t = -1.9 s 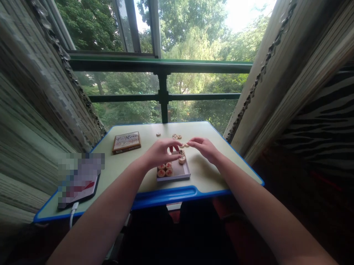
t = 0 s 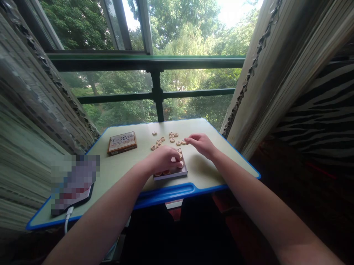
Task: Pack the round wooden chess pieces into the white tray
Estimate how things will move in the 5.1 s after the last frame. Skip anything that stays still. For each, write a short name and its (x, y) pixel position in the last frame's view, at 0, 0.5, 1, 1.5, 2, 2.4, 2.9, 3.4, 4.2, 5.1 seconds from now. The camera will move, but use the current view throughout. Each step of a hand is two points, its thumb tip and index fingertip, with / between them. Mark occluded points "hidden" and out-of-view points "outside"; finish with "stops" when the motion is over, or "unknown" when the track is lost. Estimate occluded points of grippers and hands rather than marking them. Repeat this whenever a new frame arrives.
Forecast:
round wooden chess piece with black character: hidden hidden hidden (160, 146) (160, 140) (174, 145) (176, 143) (178, 145) (172, 160) (172, 158)
left hand: (182, 164)/(180, 165) (172, 143)/(170, 144) (159, 146)/(160, 144) (161, 146)/(161, 145) (163, 140)/(160, 136) (176, 147)/(173, 141) (177, 146)/(176, 140) (178, 148)/(177, 145) (173, 146)/(174, 145) (170, 140)/(170, 143)
right hand: (184, 139)/(186, 144) (183, 142)/(186, 147) (185, 146)/(182, 142) (185, 146)/(182, 142) (188, 140)/(183, 135) (180, 148)/(177, 143) (180, 145)/(177, 145) (179, 148)/(179, 145) (179, 160)/(177, 157) (172, 162)/(172, 159)

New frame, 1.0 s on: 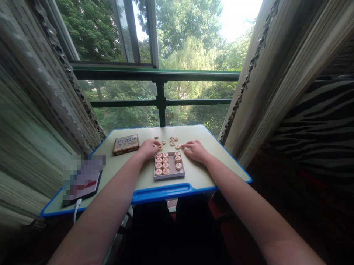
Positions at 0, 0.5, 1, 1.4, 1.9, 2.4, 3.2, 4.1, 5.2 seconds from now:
round wooden chess piece with black character: hidden (162, 149) (162, 143) (174, 148) (176, 146) (177, 148) (172, 161) (172, 160) (177, 146)
left hand: (160, 148)/(161, 146) (163, 148)/(162, 148) (164, 143)/(162, 139) (176, 150)/(173, 144) (177, 148)/(176, 143) (178, 151)/(177, 147) (174, 148)/(174, 148) (171, 143)/(170, 146) (175, 147)/(175, 146)
right hand: (184, 150)/(181, 146) (184, 150)/(182, 145) (187, 144)/(183, 139) (179, 151)/(177, 146) (180, 148)/(177, 147) (179, 150)/(178, 148) (178, 161)/(176, 159) (172, 164)/(172, 161) (177, 149)/(178, 145)

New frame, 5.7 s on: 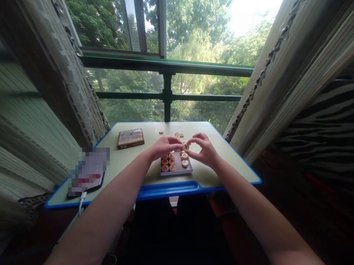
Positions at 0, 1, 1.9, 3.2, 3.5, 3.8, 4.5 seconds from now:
round wooden chess piece with black character: (186, 146) (185, 161) stops
left hand: (184, 146)/(184, 146) (183, 162)/(180, 163) (184, 161)/(176, 167) (158, 141)/(164, 136) (161, 142)/(167, 140) stops
right hand: (185, 151)/(187, 145) (186, 165)/(189, 161) (191, 143)/(193, 152) (193, 143)/(188, 142) (192, 146)/(185, 144) (193, 146)/(188, 138) (191, 146)/(184, 141)

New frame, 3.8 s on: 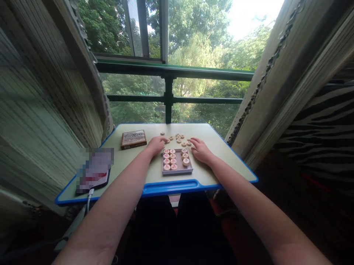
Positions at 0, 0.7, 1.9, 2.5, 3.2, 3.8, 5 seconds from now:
right hand: (193, 147)/(188, 139) (191, 147)/(185, 141) (188, 140)/(185, 141) (189, 144)/(186, 143) (184, 146)/(182, 142) (184, 144)/(180, 141) (186, 141)/(181, 140)

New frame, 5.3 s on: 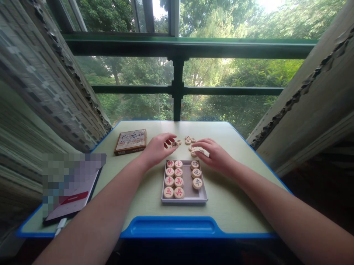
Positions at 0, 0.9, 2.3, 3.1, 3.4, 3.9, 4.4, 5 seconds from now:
round wooden chess piece with black character: (175, 145) (188, 152) (198, 195) stops
left hand: (176, 147)/(176, 138) (189, 157)/(191, 144) (198, 200)/(195, 199) (175, 147)/(176, 142) (174, 146)/(177, 142) (174, 146)/(174, 141) (169, 147)/(174, 141) (174, 148)/(175, 143)
right hand: (196, 152)/(190, 147) (191, 156)/(188, 150) (204, 199)/(198, 194) (192, 147)/(193, 147) (195, 145)/(191, 146) (197, 139)/(194, 140) (201, 141)/(196, 138) (205, 150)/(201, 149)

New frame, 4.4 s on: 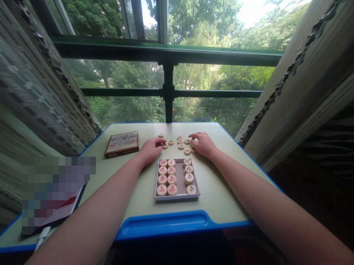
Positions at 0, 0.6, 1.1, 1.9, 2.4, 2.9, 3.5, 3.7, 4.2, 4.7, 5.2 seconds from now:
round wooden chess piece with black character: (193, 150) (193, 151) (193, 150) (189, 155) (192, 186) stops
left hand: (162, 147)/(166, 142) (167, 148)/(168, 143) (166, 149)/(168, 145) (170, 152)/(177, 154) (176, 168)/(185, 178) (176, 178)/(190, 189) (176, 172)/(186, 178) (174, 172)/(187, 178) (165, 150)/(176, 154) (165, 144)/(169, 141) (160, 142)/(160, 135)
right hand: (193, 140)/(188, 138) (196, 149)/(193, 148) (194, 152)/(192, 150) (192, 160)/(191, 156) (194, 191)/(190, 183) (194, 195)/(190, 187) (196, 196)/(192, 188) (196, 195)/(192, 188) (198, 182)/(195, 179) (197, 147)/(192, 148) (192, 148)/(186, 147)

